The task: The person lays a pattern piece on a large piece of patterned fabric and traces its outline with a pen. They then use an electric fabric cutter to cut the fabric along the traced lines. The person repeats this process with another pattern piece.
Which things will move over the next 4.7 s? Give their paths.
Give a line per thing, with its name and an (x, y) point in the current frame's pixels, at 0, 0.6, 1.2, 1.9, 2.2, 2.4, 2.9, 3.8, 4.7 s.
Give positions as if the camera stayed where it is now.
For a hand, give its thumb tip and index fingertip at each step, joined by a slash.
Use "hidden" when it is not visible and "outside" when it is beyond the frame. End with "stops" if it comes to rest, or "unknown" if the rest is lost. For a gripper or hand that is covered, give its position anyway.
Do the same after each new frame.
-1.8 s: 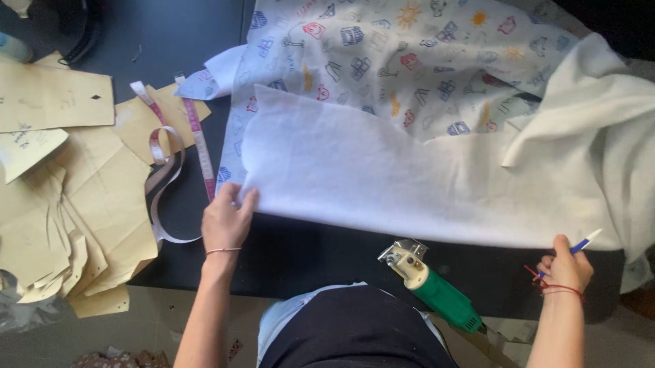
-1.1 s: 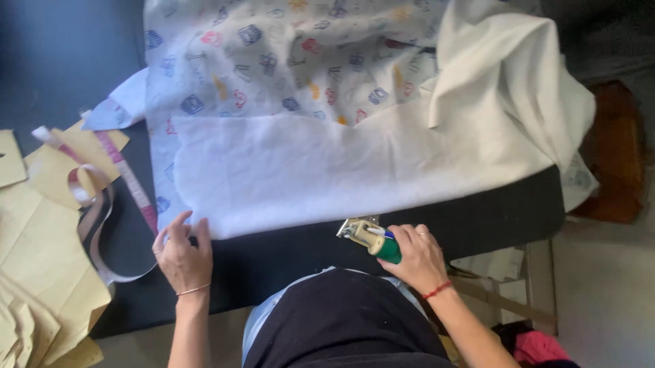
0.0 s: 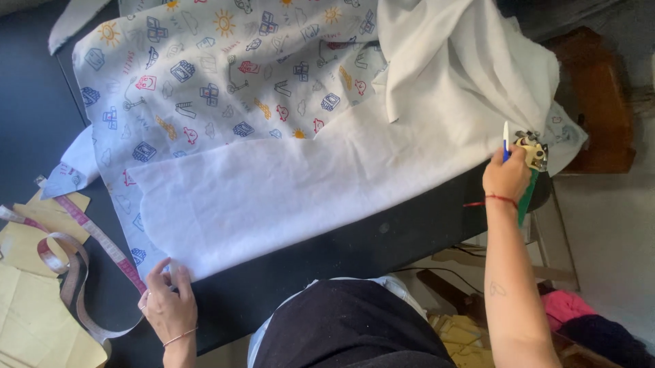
white fabric piece: (348, 169) (371, 175) (373, 162) (373, 162) (373, 162) (373, 162) (363, 161) (362, 162) (271, 235)
blue and white pen: (506, 148) (537, 165) (332, 162) (321, 186) (410, 155) (420, 156) (379, 125) (392, 74) (297, 209)
left hand: (180, 270)/(166, 263) (167, 258)/(173, 250) (298, 190)/(285, 154) (252, 230)/(223, 205) (206, 263)/(175, 245) (207, 259)/(177, 241) (206, 259)/(176, 241) (206, 259)/(175, 241) (169, 279)/(151, 268)
right hand: (503, 151)/(507, 151) (529, 177)/(530, 162) (314, 154)/(317, 135) (309, 188)/(310, 167) (400, 156)/(408, 139) (415, 152)/(423, 137) (374, 123)/(375, 108) (387, 74)/(390, 70) (287, 216)/(282, 189)

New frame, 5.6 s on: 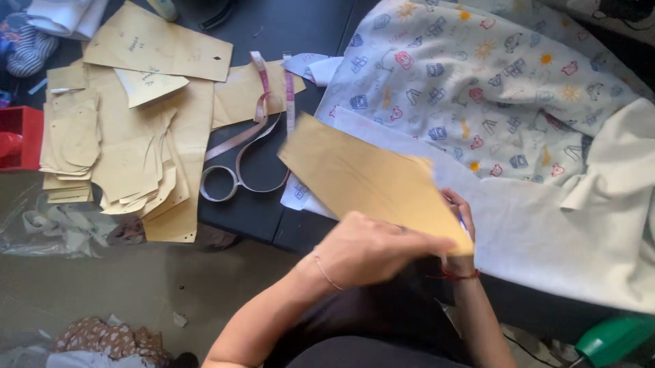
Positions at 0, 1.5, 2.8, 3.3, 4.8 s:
blue and white pen: (461, 218) (547, 249) (530, 244) (533, 247) (562, 250)
brown paper trouser pattern piece: (374, 186) (428, 195) (424, 194) (424, 193) (414, 190)
left hand: (417, 244)/(446, 249) (334, 199)/(316, 188) (348, 159)/(349, 157) (332, 150)/(345, 146) (510, 249)/(524, 218)
right hand: (447, 210)/(451, 191) (527, 231)/(542, 231) (514, 234)/(531, 227) (521, 234)/(534, 231) (553, 230)/(559, 229)

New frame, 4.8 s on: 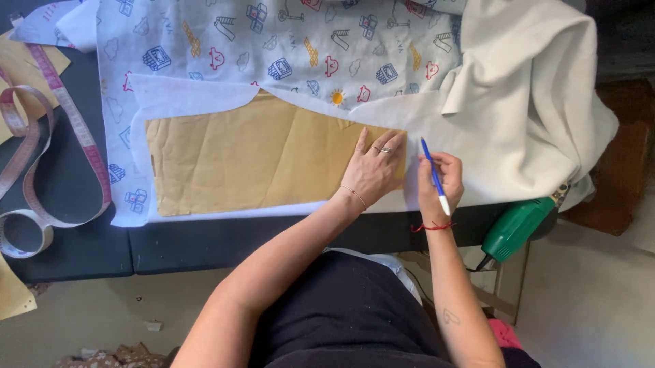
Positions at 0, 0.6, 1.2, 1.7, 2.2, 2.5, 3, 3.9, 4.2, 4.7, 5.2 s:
blue and white pen: (435, 176) (440, 208) (293, 98) (435, 150) (238, 121) (183, 113) (291, 82) (150, 114) (158, 109) (217, 194) (420, 179)
left hand: (398, 181)/(402, 144) (387, 180)/(394, 144) (301, 153)/(263, 98) (301, 151)/(260, 100) (227, 179)/(160, 135) (229, 178)/(158, 132) (229, 176)/(159, 132) (210, 230)/(178, 194) (169, 216)/(169, 203) (147, 211)/(156, 208) (157, 213)/(166, 208)
right hand: (423, 156)/(430, 152) (426, 191)/(430, 188) (276, 92)/(278, 90) (419, 144)/(422, 141) (215, 121)/(215, 115) (160, 118)/(159, 110) (266, 86)/(270, 83) (134, 139)/(137, 134) (132, 126)/(139, 122) (199, 210)/(193, 207) (400, 188)/(396, 183)

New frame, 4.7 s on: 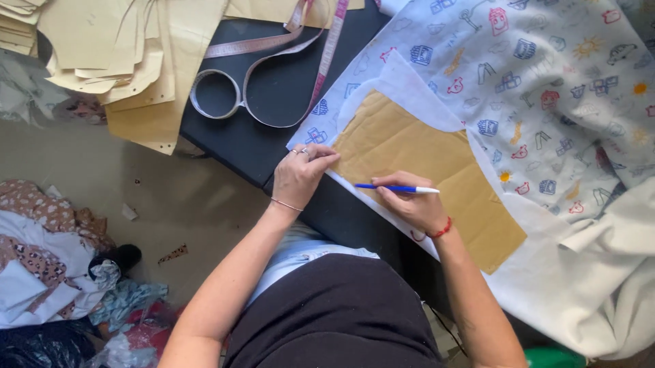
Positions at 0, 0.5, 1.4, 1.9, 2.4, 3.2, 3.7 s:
blue and white pen: (397, 188) (524, 283) (545, 283) stops
brown paper trouser pattern piece: (430, 176) (430, 176) (458, 204) (470, 362) outside outside outside
left hand: (329, 157)/(336, 159) (330, 163)/(339, 164) (465, 238)/(464, 263) outside outside outside outside
right hand: (376, 189)/(372, 183) (505, 278)/(501, 271) (465, 266)/(506, 251) outside outside outside outside

